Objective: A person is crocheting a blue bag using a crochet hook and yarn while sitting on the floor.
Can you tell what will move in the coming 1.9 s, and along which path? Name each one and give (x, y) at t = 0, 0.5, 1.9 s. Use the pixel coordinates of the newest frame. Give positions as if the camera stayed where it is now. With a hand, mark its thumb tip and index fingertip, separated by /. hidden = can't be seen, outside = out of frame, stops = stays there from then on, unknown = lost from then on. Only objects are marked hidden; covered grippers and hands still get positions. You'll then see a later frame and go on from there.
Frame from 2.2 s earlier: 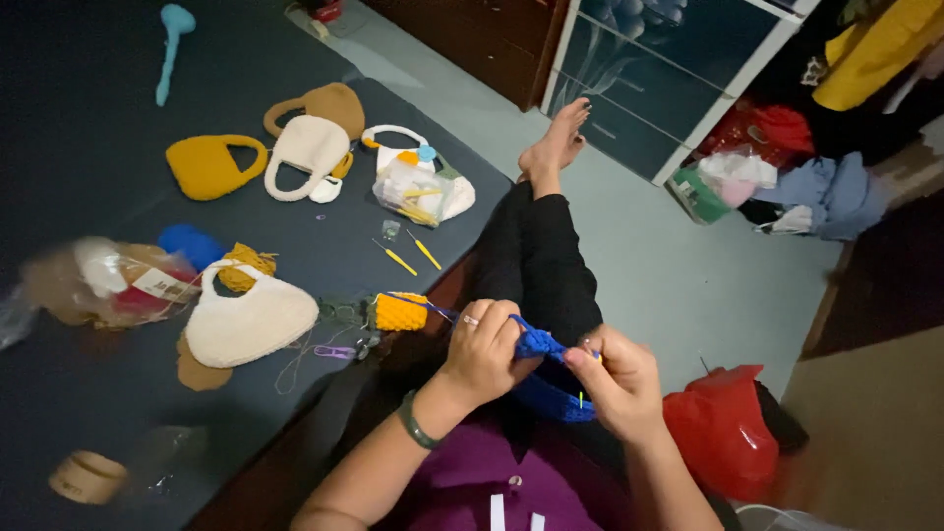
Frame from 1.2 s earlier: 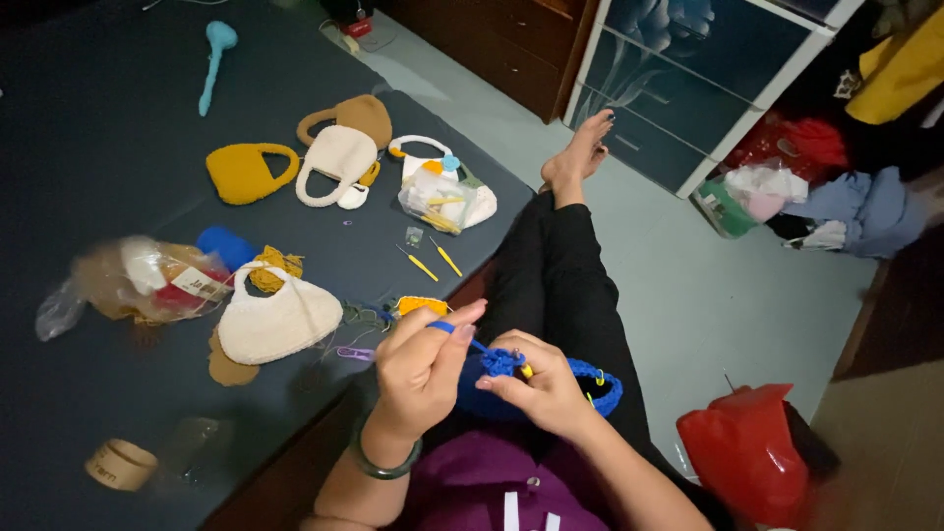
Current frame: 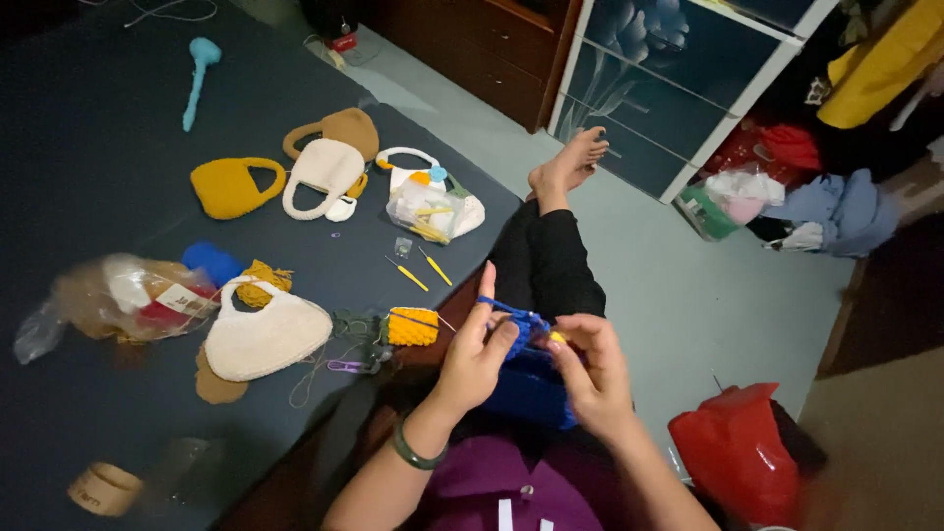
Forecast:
blue crocheted bag: (528, 381) (495, 378) (537, 349)
yellow-handled crochet hook: (555, 336) (600, 326) (638, 333)
left hand: (514, 327)/(493, 269) (553, 287)/(576, 245) (575, 345)/(607, 319)
right hand: (555, 352)/(562, 322) (610, 346)/(604, 337) (576, 331)/(623, 316)

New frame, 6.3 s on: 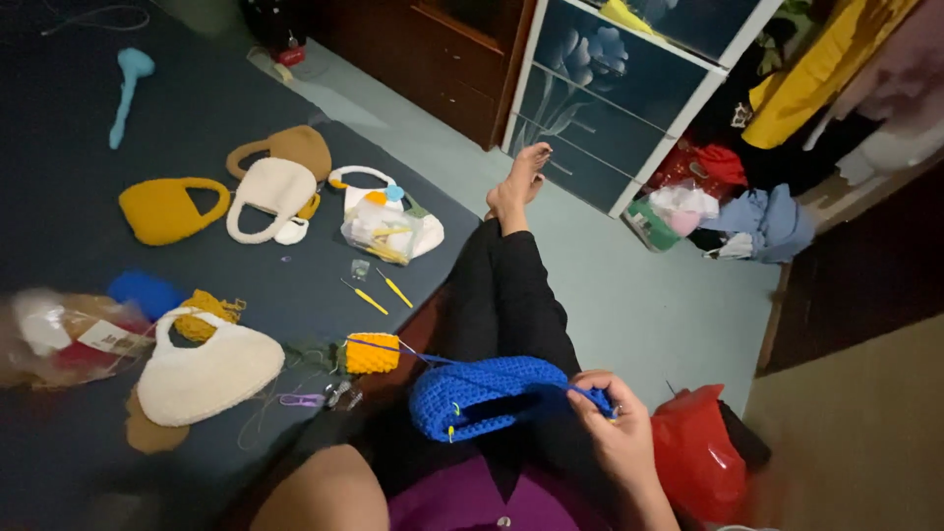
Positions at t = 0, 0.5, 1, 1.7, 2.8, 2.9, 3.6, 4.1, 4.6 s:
blue crocheted bag: (494, 392) (487, 393) (492, 393) (492, 391) (517, 389) (520, 387) (549, 395) (535, 415) (535, 429)
yellow-handled crochet hook: (612, 412) (612, 419) hidden hidden (608, 389) (609, 382) (564, 338) (536, 328) (543, 339)
right hand: (572, 401)/(574, 395) (572, 407)/(574, 399) (579, 407)/(583, 400) (576, 403)/(578, 395) (569, 389)/(600, 341) (572, 381)/(599, 334) (537, 347)/(560, 323) (531, 338)/(528, 308) (546, 343)/(536, 326)

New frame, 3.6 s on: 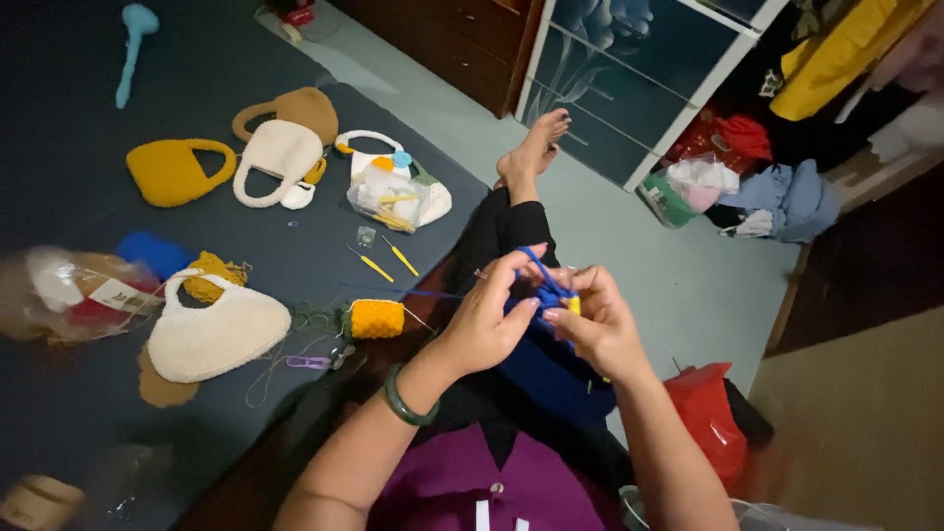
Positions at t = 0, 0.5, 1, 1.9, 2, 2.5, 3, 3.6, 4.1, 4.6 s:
blue crocheted bag: (558, 361) (542, 380) (543, 394) (551, 384) (548, 385) (538, 373) (536, 381) (547, 396) (554, 395) (483, 381)
yellow-handled crochet hook: (574, 305) (545, 295) (552, 306) (585, 340) (583, 341) (552, 341) (556, 340) (579, 369) (585, 361) (583, 306)
left hand: (540, 304)/(544, 251) (511, 298)/(489, 241) (530, 333)/(508, 255) (540, 345)/(526, 292) (539, 343)/(522, 296) (536, 354)/(515, 311) (541, 355)/(522, 289) (540, 358)/(548, 312) (537, 366)/(551, 332) (542, 320)/(557, 284)
right hand: (547, 314)/(571, 290) (540, 305)/(538, 275) (556, 310)/(546, 292) (599, 361)/(563, 325) (593, 362)/(559, 323) (554, 361)/(546, 334) (551, 356)/(547, 342) (600, 384)/(563, 346) (597, 374)/(570, 350) (605, 334)/(576, 291)

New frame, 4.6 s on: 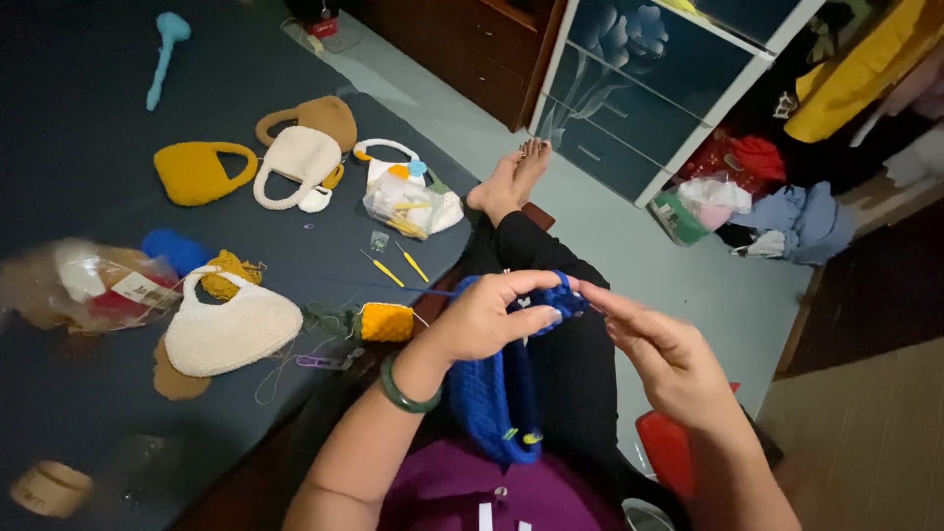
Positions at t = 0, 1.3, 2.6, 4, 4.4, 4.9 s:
blue crocheted bag: (494, 378) (501, 373) (484, 388) (519, 379) (531, 372) (512, 378)
yellow-handled crochet hook: (596, 308) (598, 328) (623, 367) (564, 335) (570, 340) (553, 341)
left hand: (554, 320)/(571, 285) (573, 331)/(594, 280) (554, 377)/(563, 366) (509, 325)/(527, 321) (540, 354)/(540, 294) (514, 367)/(520, 301)
right hand: (616, 336)/(589, 293) (603, 338)/(602, 322) (644, 376)/(656, 378) (569, 339)/(551, 306) (579, 346)/(560, 316) (565, 347)/(542, 319)

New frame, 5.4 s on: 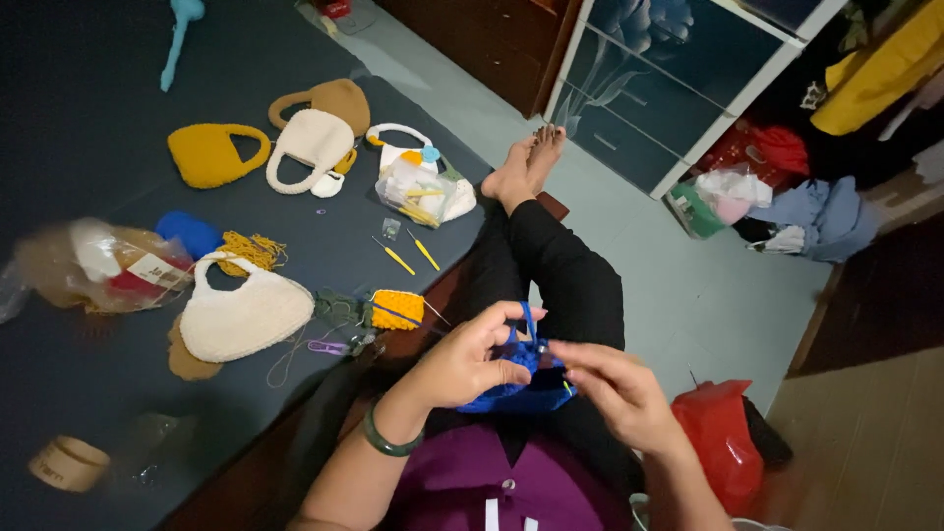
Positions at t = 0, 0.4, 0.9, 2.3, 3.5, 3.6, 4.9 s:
blue crocheted bag: (524, 383) (523, 376) (495, 369) (514, 370) (511, 365) (504, 383) (556, 364)
yellow-handled crochet hook: (563, 361) (588, 372) (594, 381) (597, 379) (588, 329) (594, 303) (597, 316)
left hand: (524, 382)/(542, 314) (536, 383)/(543, 320) (549, 373)/(561, 332) (540, 367)/(550, 342) (550, 334)/(551, 300) (553, 312)/(562, 283) (568, 334)/(566, 309)
right hand: (580, 379)/(556, 351) (595, 391)/(564, 363) (602, 395)/(574, 366) (611, 389)/(575, 358) (589, 338)/(592, 324) (603, 310)/(597, 309) (608, 329)/(590, 295)

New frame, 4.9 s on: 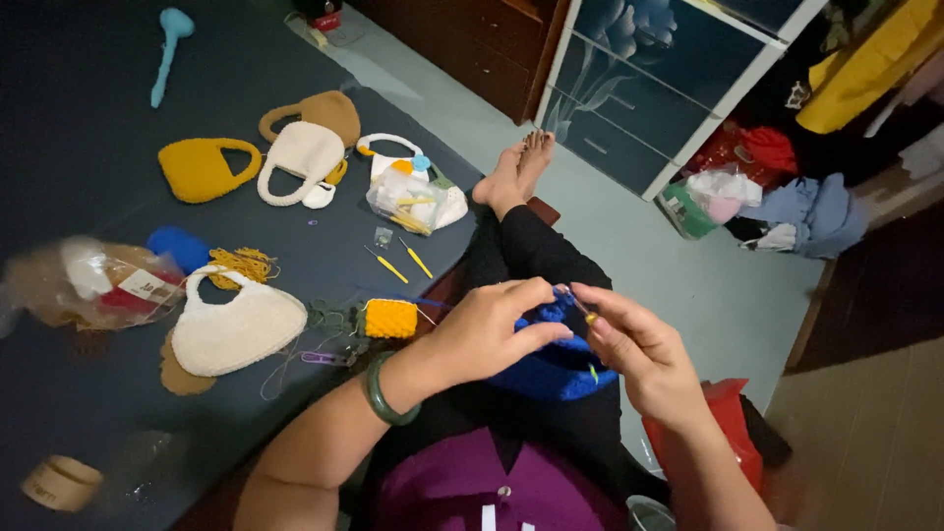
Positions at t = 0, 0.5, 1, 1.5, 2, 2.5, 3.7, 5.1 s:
blue crocheted bag: (549, 363) (507, 385) (518, 383) (525, 370) (498, 360) (502, 350) (495, 350) (492, 364)
yellow-handled crochet hook: (588, 316) (569, 361) (579, 372) (604, 372) (592, 353) (571, 338) (585, 362) (574, 338)
left hand: (559, 333)/(556, 308) (542, 376)/(545, 340) (539, 397)/(551, 365) (548, 370)/(555, 340) (550, 347)/(541, 318) (551, 343)/(538, 314) (544, 360)/(562, 327) (555, 342)/(554, 306)
right hand: (600, 328)/(581, 295) (569, 376)/(554, 340) (588, 379)/(566, 356) (629, 393)/(578, 360) (599, 368)/(568, 333) (571, 361)/(559, 325) (615, 392)/(580, 354) (580, 353)/(573, 325)

